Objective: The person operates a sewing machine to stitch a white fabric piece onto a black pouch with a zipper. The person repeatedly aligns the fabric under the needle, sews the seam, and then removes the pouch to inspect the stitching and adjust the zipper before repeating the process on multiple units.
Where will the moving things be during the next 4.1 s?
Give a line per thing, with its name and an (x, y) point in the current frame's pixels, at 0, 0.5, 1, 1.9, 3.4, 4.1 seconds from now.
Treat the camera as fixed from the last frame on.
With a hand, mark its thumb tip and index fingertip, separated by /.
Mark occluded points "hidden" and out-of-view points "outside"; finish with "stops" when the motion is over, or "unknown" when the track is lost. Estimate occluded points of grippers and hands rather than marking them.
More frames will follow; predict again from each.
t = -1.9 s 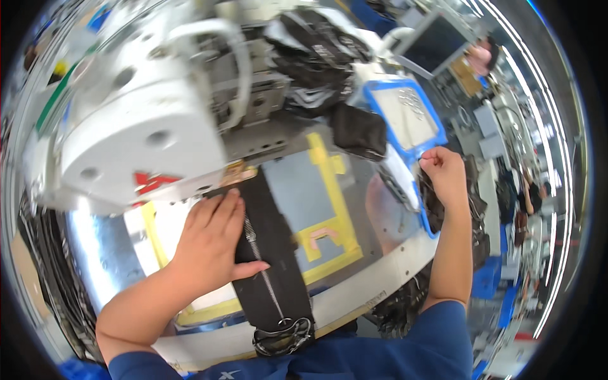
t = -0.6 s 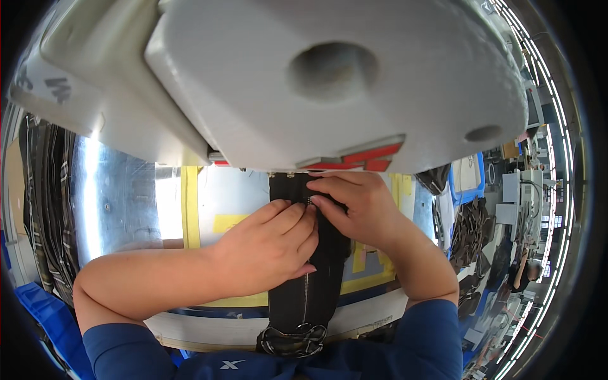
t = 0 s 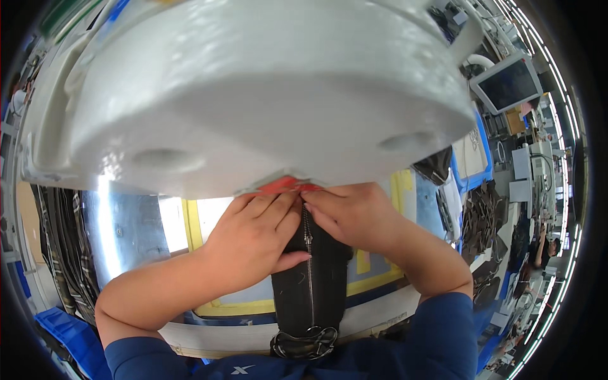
black fabric panel with zipper: (310, 266) (311, 266) (309, 268) (285, 270) (297, 264) (312, 265)
left hand: (301, 257)/(295, 204) (299, 259)/(294, 202) (301, 262)/(293, 200) (286, 259)/(267, 204) (289, 247)/(280, 193) (299, 255)/(300, 212)
right hand: (315, 210)/(310, 197) (315, 219)/(310, 200) (318, 210)/(310, 195) (295, 211)/(289, 195) (409, 145)/(407, 131) (476, 155)/(476, 153)

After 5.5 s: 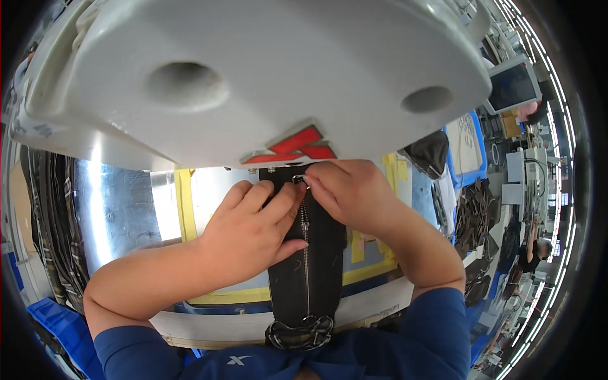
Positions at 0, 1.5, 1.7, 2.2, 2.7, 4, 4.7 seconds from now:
black fabric panel with zipper: (306, 254) (305, 251) (305, 252) (283, 252) (282, 252) (283, 261) (283, 262)
left hand: (295, 246)/(298, 191) (293, 239)/(295, 182) (295, 234)/(294, 181) (282, 218)/(270, 176) (280, 216)/(269, 177) (286, 261)/(261, 171) (284, 249)/(266, 181)
right hand: (312, 185)/(314, 177) (318, 190)/(309, 170) (318, 187)/(310, 169) (296, 182)/(296, 176) (297, 185)/(295, 176) (275, 225)/(286, 167) (277, 227)/(287, 169)

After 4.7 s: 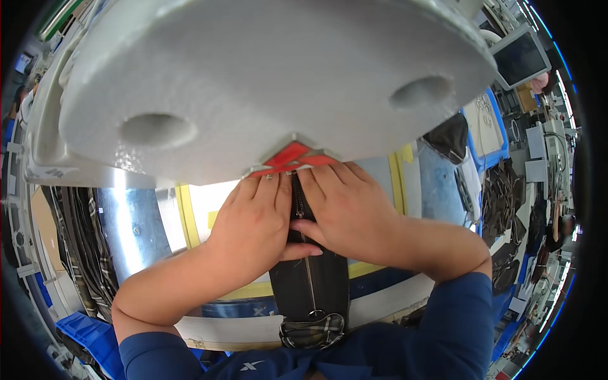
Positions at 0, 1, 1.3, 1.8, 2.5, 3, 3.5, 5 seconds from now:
black fabric panel with zipper: (309, 261) (305, 255) (306, 253) (302, 246) (311, 307) (311, 307) (311, 307) (307, 268)
black pouch piece with white lining: (447, 137) (447, 137) (442, 127) (440, 128) (318, 329) (289, 264) (297, 269) (288, 210)
left hand: (309, 248)/(286, 182) (285, 261)/(276, 168) (293, 265)/(274, 186) (292, 246)/(280, 191) (289, 276)/(296, 193) (265, 223)/(258, 204) (267, 227)/(269, 220) (245, 167)/(248, 151)
right hand: (301, 226)/(306, 168) (363, 211)/(362, 203) (467, 140)/(458, 125) (462, 150)/(467, 138) (332, 256)/(328, 234) (311, 224)/(308, 213) (309, 226)/(306, 218) (300, 148)/(311, 148)

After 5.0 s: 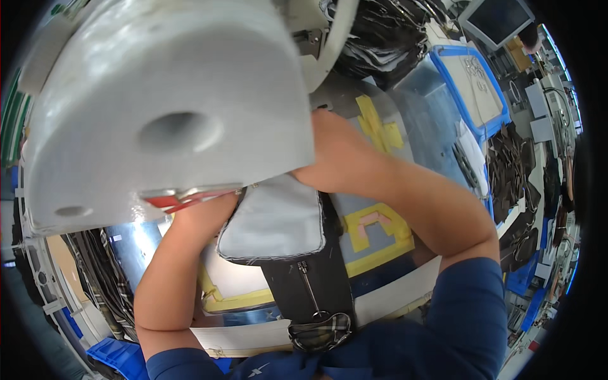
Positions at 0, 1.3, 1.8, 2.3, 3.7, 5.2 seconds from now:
black fabric panel with zipper: (304, 271) (306, 260) (313, 255) (312, 255) (308, 260) (293, 268)
black pouch piece with white lining: (275, 217) (278, 206) (283, 205) (289, 208) (302, 209) (294, 210)
left hand: (234, 179)/(235, 163) (246, 171)/(242, 155) (244, 173)/(242, 162) (240, 185)/(242, 166) (278, 255)/(308, 207) (281, 258)/(294, 210)
right hand: (282, 153)/(295, 150) (282, 147)/(290, 142) (287, 144)/(296, 139) (293, 145)/(302, 142) (295, 149)/(307, 144) (287, 151)/(275, 139)

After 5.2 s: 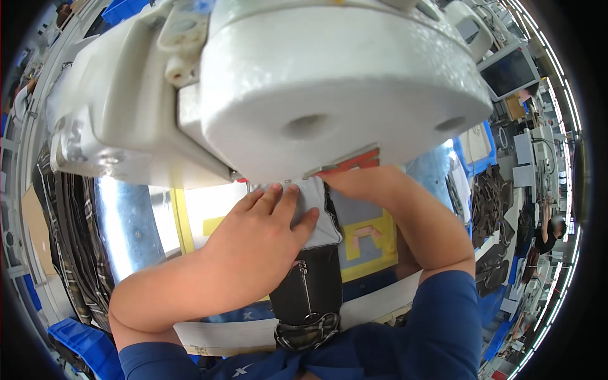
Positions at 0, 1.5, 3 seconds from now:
black pouch piece with white lining: (309, 211) (303, 190) hidden
left hand: (288, 256)/(310, 210) (279, 349)/(297, 336) outside
right hand: (309, 155)/(299, 142) (317, 160)/(326, 154) (502, 218)/(501, 214)

